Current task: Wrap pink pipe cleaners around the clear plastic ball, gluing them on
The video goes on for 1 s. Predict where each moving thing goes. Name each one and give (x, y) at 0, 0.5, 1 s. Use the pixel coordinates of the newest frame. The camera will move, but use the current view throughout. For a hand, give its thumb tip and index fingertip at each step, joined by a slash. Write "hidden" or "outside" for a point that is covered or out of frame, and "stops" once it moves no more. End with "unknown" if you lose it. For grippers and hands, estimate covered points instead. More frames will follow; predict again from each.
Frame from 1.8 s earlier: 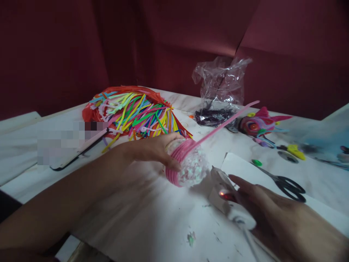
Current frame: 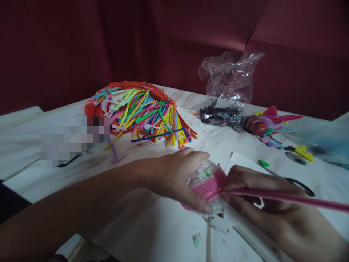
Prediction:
clear plastic ball with pink wrapping: (205, 188) (216, 192) (220, 196)
long pink pipe cleaner: (278, 196) (306, 198) (326, 203)
left hand: (208, 216)/(208, 156) (230, 205)/(218, 159) (247, 219)/(222, 162)
right hand: (221, 185)/(226, 196) (243, 193)/(238, 210) (235, 193)/(247, 200)

